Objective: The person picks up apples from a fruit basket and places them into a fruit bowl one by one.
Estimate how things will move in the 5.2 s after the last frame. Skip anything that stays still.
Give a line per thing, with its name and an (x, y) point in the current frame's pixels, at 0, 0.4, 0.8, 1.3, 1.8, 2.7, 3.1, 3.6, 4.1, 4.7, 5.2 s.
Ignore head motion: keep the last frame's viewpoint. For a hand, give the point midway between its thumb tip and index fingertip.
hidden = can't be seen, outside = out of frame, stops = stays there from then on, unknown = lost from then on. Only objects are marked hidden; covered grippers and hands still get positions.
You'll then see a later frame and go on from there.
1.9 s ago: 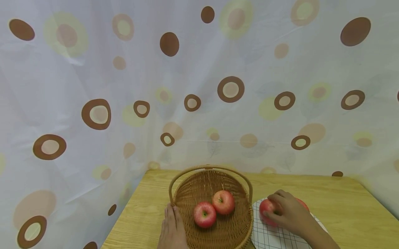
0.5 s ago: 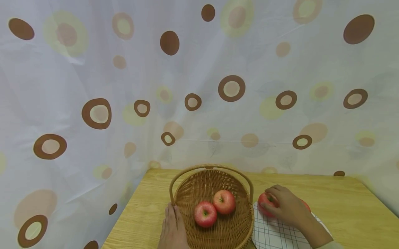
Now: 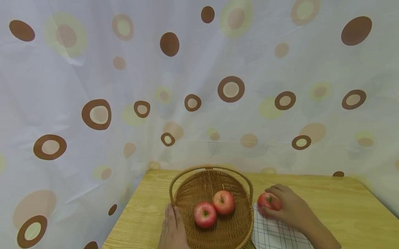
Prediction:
right hand: (264, 197) (263, 204) (259, 207) (250, 212) (240, 215) (230, 213) (227, 213) (226, 208) (223, 205) (221, 202) (222, 200)

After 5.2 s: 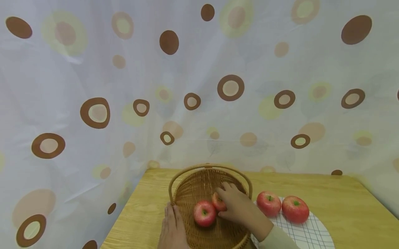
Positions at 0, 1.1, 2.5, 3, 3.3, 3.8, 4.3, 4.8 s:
orange-red apple: (223, 201) (223, 201) (222, 204) (225, 206) (228, 206) (238, 209) (251, 210) (263, 210)
right hand: (221, 199) (222, 199) (222, 200) (224, 202) (227, 203) (237, 205) (252, 205) (264, 205)

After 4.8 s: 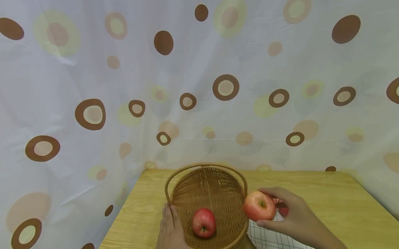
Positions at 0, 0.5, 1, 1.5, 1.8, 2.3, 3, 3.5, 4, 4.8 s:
orange-red apple: (259, 207) (274, 211) (288, 216) (294, 221) (296, 224) (298, 226) (301, 229) stops
right hand: (260, 202) (274, 206) (285, 208) (291, 213) (293, 216) (296, 218) (298, 219) (299, 217) (289, 213) (268, 212)

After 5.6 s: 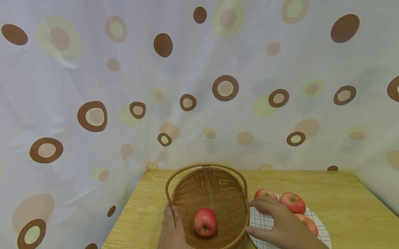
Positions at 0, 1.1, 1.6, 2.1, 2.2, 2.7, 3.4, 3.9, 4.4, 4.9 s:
right hand: (248, 212) (225, 214) (216, 216) (208, 215) (207, 215) (205, 213) (206, 217) stops

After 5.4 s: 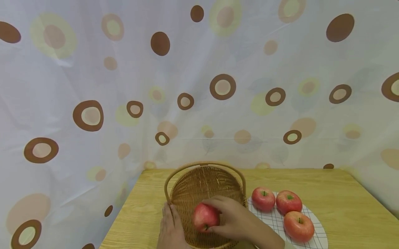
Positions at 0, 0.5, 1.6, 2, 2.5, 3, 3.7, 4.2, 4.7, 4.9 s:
red apple: (206, 217) (211, 217) (231, 208) (236, 208) (247, 205) (262, 205) (269, 217) (267, 224) (267, 227) (266, 228)
right hand: (209, 212) (214, 212) (234, 204) (240, 203) (252, 200) (266, 199) (271, 208) (269, 214) (267, 219) (267, 221)

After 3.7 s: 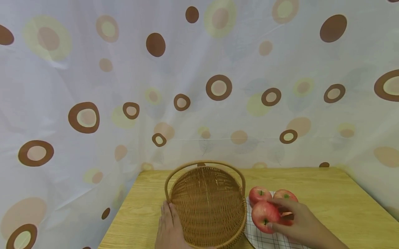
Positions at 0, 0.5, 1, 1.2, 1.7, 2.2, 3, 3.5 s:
red apple: (266, 216) (265, 223) (264, 226) (264, 227) (264, 229) (263, 226) (266, 219) (265, 219)
right hand: (268, 208) (266, 213) (264, 218) (264, 220) (265, 222) (263, 217) (267, 211) (268, 210)

